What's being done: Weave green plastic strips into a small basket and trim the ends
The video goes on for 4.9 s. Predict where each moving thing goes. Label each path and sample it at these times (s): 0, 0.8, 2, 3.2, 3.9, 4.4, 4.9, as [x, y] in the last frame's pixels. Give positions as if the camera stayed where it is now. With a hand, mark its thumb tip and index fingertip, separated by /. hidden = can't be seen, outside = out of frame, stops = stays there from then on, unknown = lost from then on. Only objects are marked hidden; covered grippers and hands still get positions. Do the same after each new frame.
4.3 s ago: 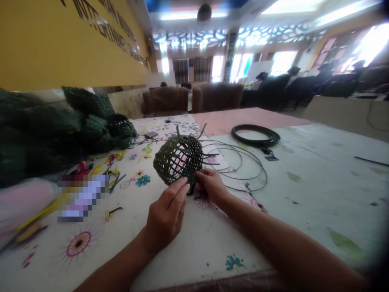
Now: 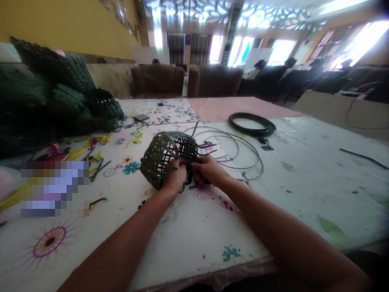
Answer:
small green woven basket: [168, 158] [168, 157] [168, 157] [167, 157] [165, 156] [163, 153] [154, 157]
left hand: [183, 166]/[188, 163] [182, 162]/[187, 162] [182, 163]/[188, 163] [183, 164]/[187, 162] [183, 164]/[188, 162] [181, 161]/[186, 159] [162, 146]/[158, 156]
right hand: [191, 166]/[191, 167] [193, 166]/[192, 168] [191, 166]/[190, 167] [192, 162]/[194, 168] [190, 165]/[194, 169] [192, 163]/[190, 162] [184, 171]/[184, 170]

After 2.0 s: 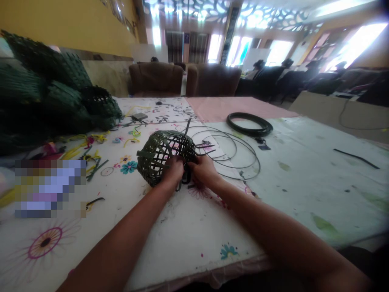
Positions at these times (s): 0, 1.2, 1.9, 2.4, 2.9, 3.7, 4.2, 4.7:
small green woven basket: [166, 157] [166, 156] [164, 155] [161, 153] [152, 157] [160, 150] [163, 146] [164, 146]
left hand: [181, 163]/[186, 163] [181, 163]/[186, 161] [181, 164]/[186, 161] [179, 161]/[185, 159] [161, 146]/[156, 156] [181, 163]/[176, 156] [169, 161]/[170, 157] [172, 161]/[170, 159]
right hand: [189, 166]/[188, 166] [190, 162]/[192, 168] [189, 164]/[192, 169] [191, 163]/[188, 161] [183, 170]/[182, 170] [185, 167]/[186, 169] stops

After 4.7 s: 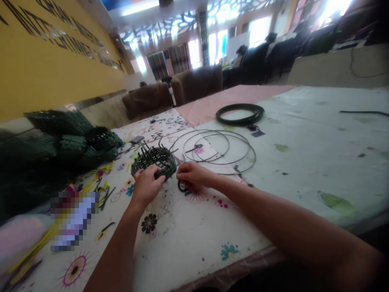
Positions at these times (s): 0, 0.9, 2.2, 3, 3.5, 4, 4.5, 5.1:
small green woven basket: [154, 164] [161, 159] [164, 162] [159, 162] [137, 164] [138, 163] [134, 165] [131, 169]
black-handled scissors: [183, 180] [183, 180] [183, 180] [183, 180] [183, 175] [188, 174] [187, 175] [187, 172]
left hand: [164, 176]/[163, 174] [157, 164]/[154, 158] [167, 169]/[165, 165] [160, 167]/[157, 161] [149, 164]/[146, 164] [141, 162]/[141, 163] [130, 169]/[132, 169] [125, 175]/[127, 166]
right hand: [178, 177]/[180, 180] [172, 172]/[173, 161] [171, 174]/[175, 159] [174, 166]/[176, 151] [183, 183]/[186, 169] [192, 179]/[190, 169] [196, 180]/[194, 172] [197, 177]/[193, 172]

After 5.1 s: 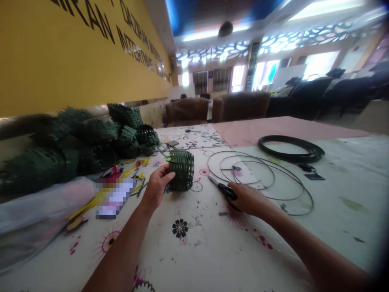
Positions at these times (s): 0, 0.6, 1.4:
black-handled scissors: [224, 190] [214, 179] [208, 179]
right hand: [236, 199]/[230, 193] [225, 189]/[215, 171] [224, 188]/[213, 172]

